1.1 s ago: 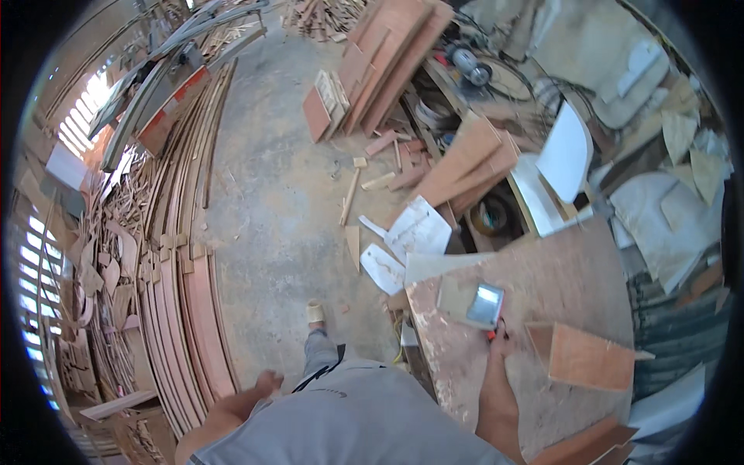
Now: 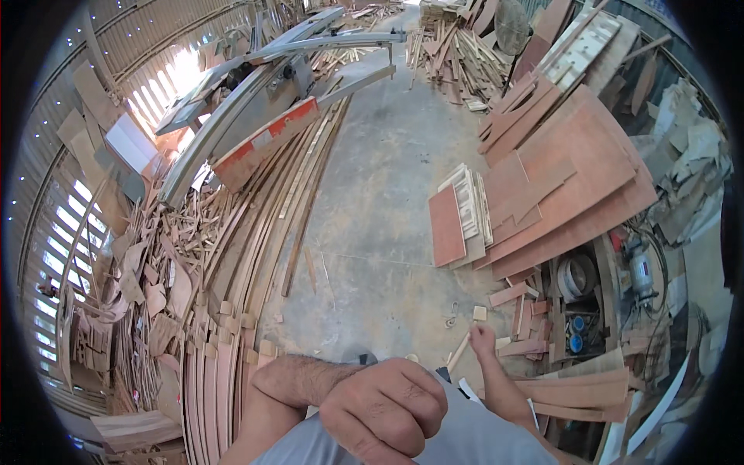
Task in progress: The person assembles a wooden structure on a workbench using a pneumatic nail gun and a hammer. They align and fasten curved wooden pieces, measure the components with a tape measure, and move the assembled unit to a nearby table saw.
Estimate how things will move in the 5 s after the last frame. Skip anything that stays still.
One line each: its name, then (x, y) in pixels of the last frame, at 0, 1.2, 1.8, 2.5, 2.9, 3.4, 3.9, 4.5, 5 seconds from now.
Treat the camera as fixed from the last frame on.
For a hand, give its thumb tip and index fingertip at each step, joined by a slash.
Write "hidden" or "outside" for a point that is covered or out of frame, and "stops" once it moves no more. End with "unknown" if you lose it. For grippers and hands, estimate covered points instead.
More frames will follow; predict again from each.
stack of long reddish plywood panels: (523, 124) (523, 124) (523, 124) (536, 131) (536, 129) (529, 113) (521, 74) (471, 35) (449, 17)
plywood offcut with a large curved cutout: (522, 110) (522, 110) (522, 110) (522, 110) (531, 95) (525, 65) stops
left hand: outside (430, 19)/(428, 25) (474, 17)/(471, 22) (532, 79)/(531, 84) (536, 76)/(533, 81) (519, 81)/(520, 85) (499, 69)/(502, 74) (450, 23)/(453, 26) (429, 3)/(431, 7)
right hand: (473, 326)/(470, 335) (476, 120)/(476, 126) (507, 132)/(504, 133) (558, 106)/(561, 112) (552, 109)/(554, 115) (540, 91)/(542, 98) (515, 27)/(521, 31) (470, 3)/(473, 6) (451, 36)/(453, 36)

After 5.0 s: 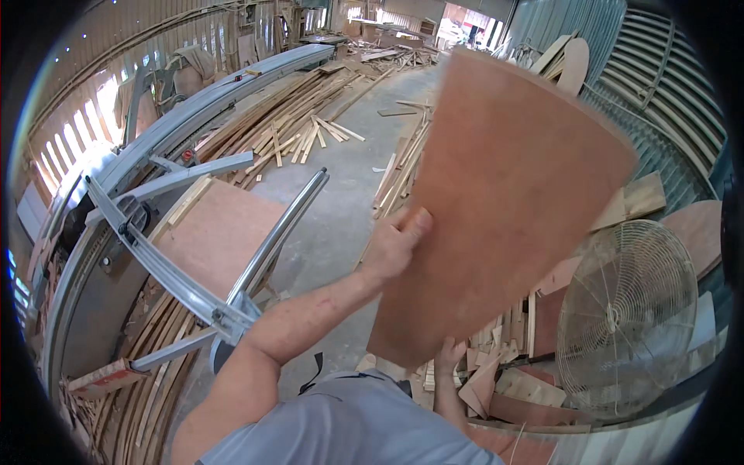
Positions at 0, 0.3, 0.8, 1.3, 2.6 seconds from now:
stack of long reddish plywood panels: (494, 203) (330, 167) (335, 170) (305, 143) (234, 135)
left hand: (423, 215)/(429, 220) (336, 190)/(338, 181) (246, 147)/(259, 150) (235, 150)/(240, 154) (238, 151)/(232, 157)
right hand: (447, 336)/(460, 322) (417, 188)/(425, 184) (426, 133)/(447, 128) (378, 102)/(378, 101) (274, 66)/(271, 68)

